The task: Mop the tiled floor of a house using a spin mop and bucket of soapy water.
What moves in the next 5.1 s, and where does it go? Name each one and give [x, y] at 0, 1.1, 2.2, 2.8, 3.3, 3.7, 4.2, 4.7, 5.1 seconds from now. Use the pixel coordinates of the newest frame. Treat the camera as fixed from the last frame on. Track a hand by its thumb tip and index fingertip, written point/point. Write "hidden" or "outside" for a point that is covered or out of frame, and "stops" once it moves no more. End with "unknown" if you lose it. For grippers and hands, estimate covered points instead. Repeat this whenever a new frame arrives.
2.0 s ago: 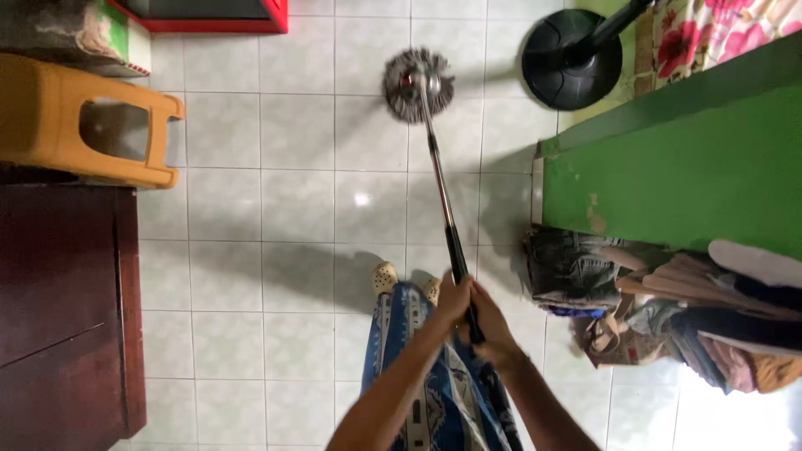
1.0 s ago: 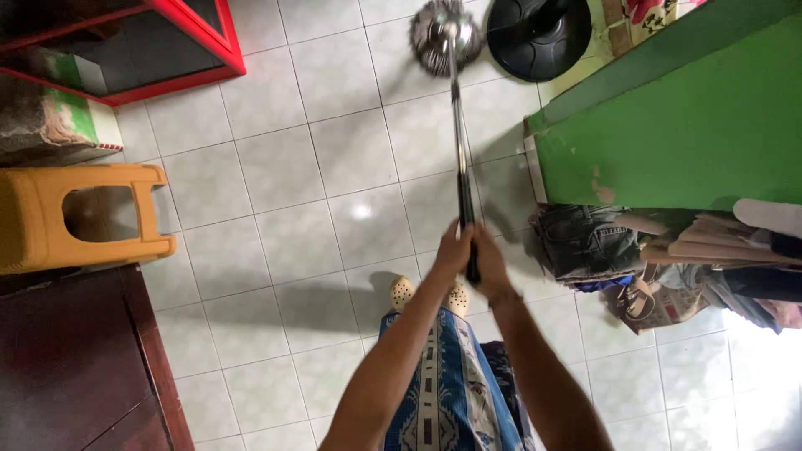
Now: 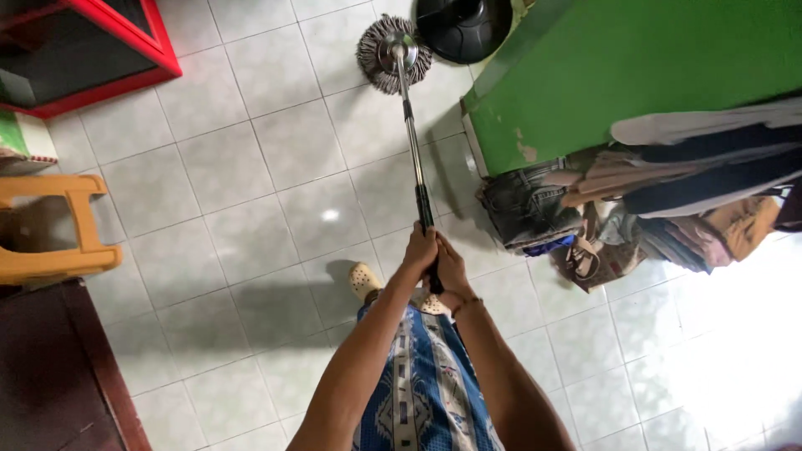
spin mop with metal handle: [410, 125] [362, 229] [193, 274] [217, 264] [111, 223] [120, 259] outside outside outside
left hand: [431, 228]/[425, 227] [422, 336]/[416, 326] [285, 340]/[293, 338] [316, 346]/[319, 339] [218, 289]/[231, 289] [217, 339]/[230, 336] [97, 311]/[59, 298] [29, 443]/outside outside
right hand: [439, 244]/[429, 233] [425, 361]/[416, 344] [295, 356]/[292, 343] [317, 366]/[315, 351] [190, 315]/[191, 306] [209, 362]/[209, 348] outside outside outside

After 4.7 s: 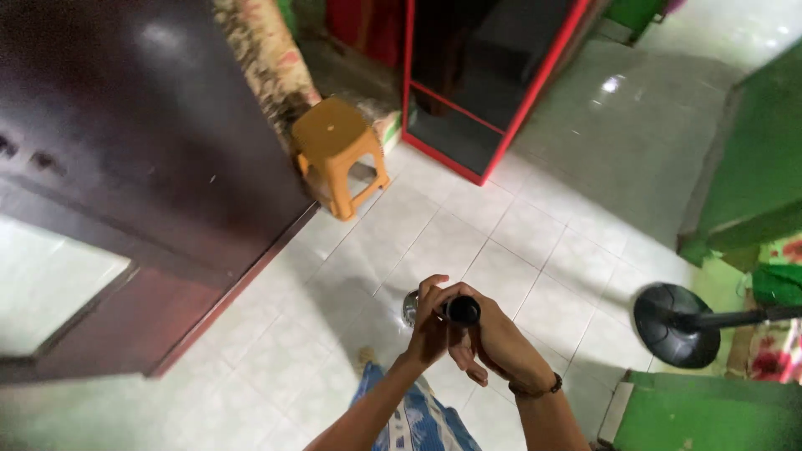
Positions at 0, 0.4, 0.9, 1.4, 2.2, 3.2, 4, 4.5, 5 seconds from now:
spin mop with metal handle: [441, 309] [341, 393] outside outside outside outside outside outside outside
left hand: [459, 310]/[461, 289] [369, 392]/[352, 372] outside outside outside outside outside outside outside
right hand: [465, 289]/[438, 315] [323, 442]/[298, 403] outside outside outside outside outside outside outside

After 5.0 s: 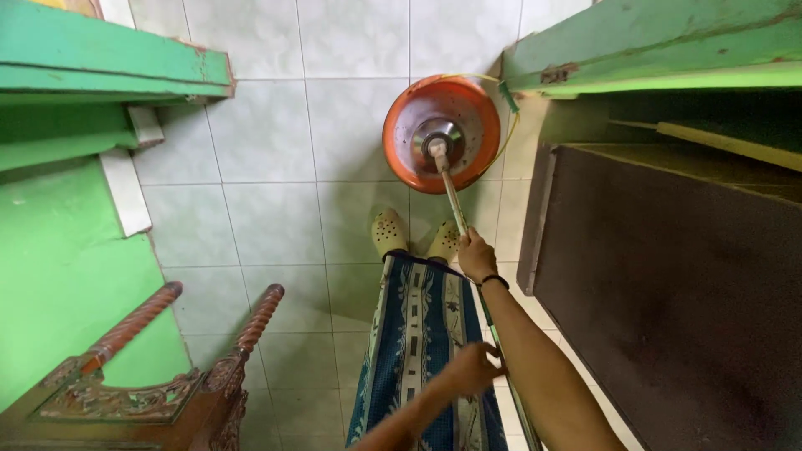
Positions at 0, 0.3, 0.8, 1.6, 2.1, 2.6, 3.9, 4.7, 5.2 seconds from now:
spin mop with metal handle: [464, 232] [471, 240] [476, 247] [463, 236] [474, 250] [469, 241] [448, 220] [455, 225] [456, 223]
left hand: [504, 364]/[492, 354] [436, 249]/[430, 248] [463, 226]/[463, 230] [446, 209]/[440, 212] [464, 165]/[454, 178] [450, 162]/[429, 166] [444, 144]/[436, 142] [453, 155]/[447, 165] [441, 163]/[432, 179]
right hand: [461, 236]/[463, 236] [470, 243]/[472, 234] [477, 271]/[487, 253] [465, 245]/[468, 233] [475, 294]/[485, 279] [474, 262]/[476, 256] [462, 160]/[474, 157] [448, 168]/[456, 162] [511, 149]/[500, 140]

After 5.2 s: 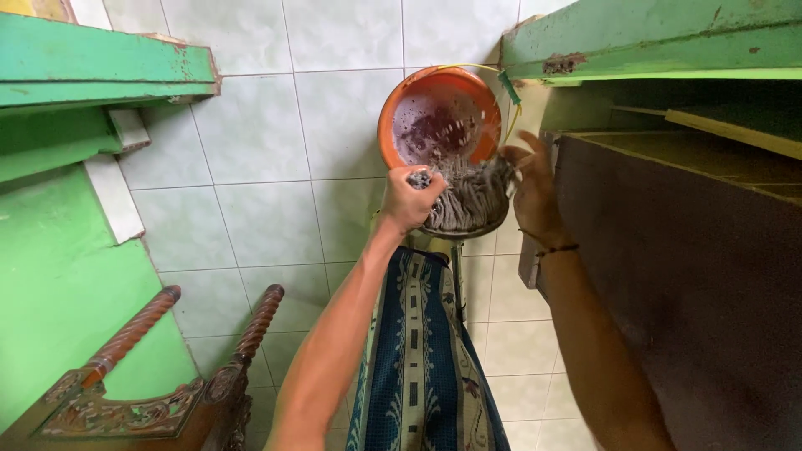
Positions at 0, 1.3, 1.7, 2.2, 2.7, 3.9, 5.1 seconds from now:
spin mop with metal handle: [457, 238] [448, 239] [446, 258] [449, 242] [490, 252] outside outside
left hand: [440, 175]/[431, 192] [423, 148]/[424, 163] [428, 152]/[418, 175] [423, 118]/[424, 114] [405, 149]/[404, 172] outside outside
right hand: [514, 162]/[502, 149] [442, 165]/[441, 171] [441, 203]/[456, 204] [446, 163]/[459, 161] [493, 273]/[472, 257] outside outside

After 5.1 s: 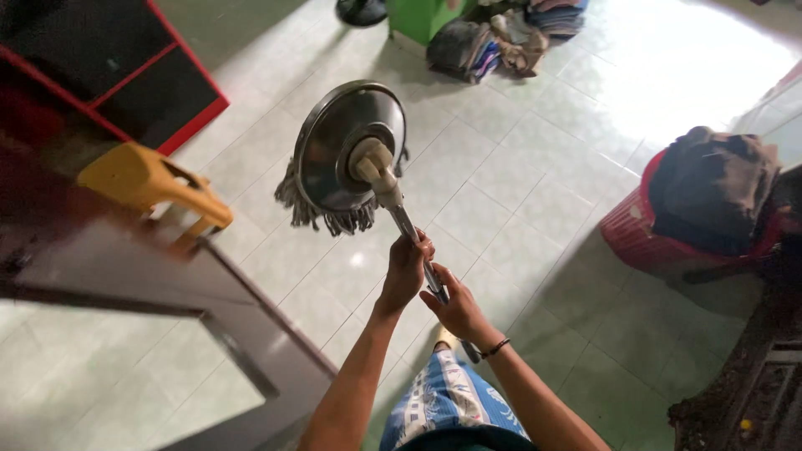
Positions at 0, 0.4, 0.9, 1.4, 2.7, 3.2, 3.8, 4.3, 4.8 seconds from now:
spin mop with metal handle: [401, 219] [457, 124] [505, 69] [587, 50] outside outside outside outside outside
left hand: [426, 240]/[424, 246] [473, 137]/[466, 145] [516, 27]/[509, 41] [604, 31]/[598, 44] outside outside outside outside outside
right hand: [421, 293]/[429, 265] [467, 214]/[471, 203] [489, 132]/[509, 111] [573, 77]/[596, 61] outside outside outside outside outside

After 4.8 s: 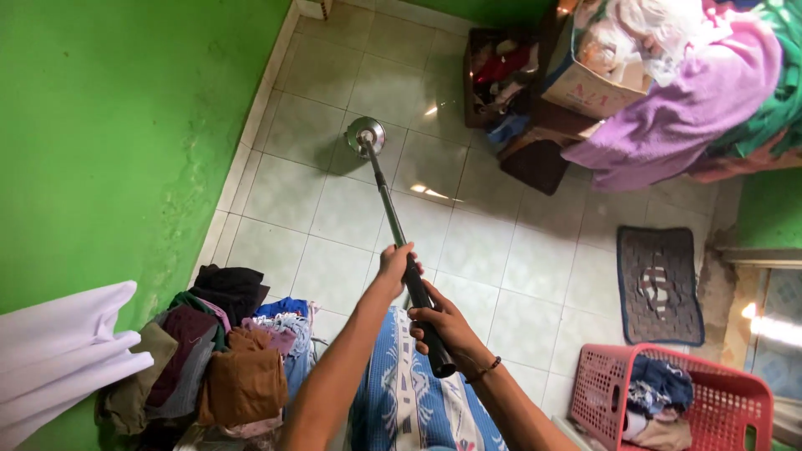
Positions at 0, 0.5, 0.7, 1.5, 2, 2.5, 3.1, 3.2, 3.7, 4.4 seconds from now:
spin mop with metal handle: [388, 207] [372, 162] [357, 117] [332, 127] [377, 119] [429, 109] [404, 148] [388, 127] [341, 198] [346, 177]
left hand: [412, 243]/[408, 248] [404, 239]/[400, 240] [384, 186]/[381, 189] [360, 201]/[354, 203] [403, 202]/[390, 197] [450, 182]/[442, 180] [429, 224]/[428, 229] [414, 199]/[414, 206] [392, 271]/[394, 276] [398, 234]/[397, 241]
right hand: [413, 315]/[419, 278] [395, 253]/[401, 240] [374, 194]/[379, 185] [356, 208]/[359, 201] [398, 207]/[400, 200] [447, 186]/[446, 181] [423, 230]/[426, 221] [407, 204]/[408, 196] [390, 283]/[389, 268] [407, 253]/[405, 240]

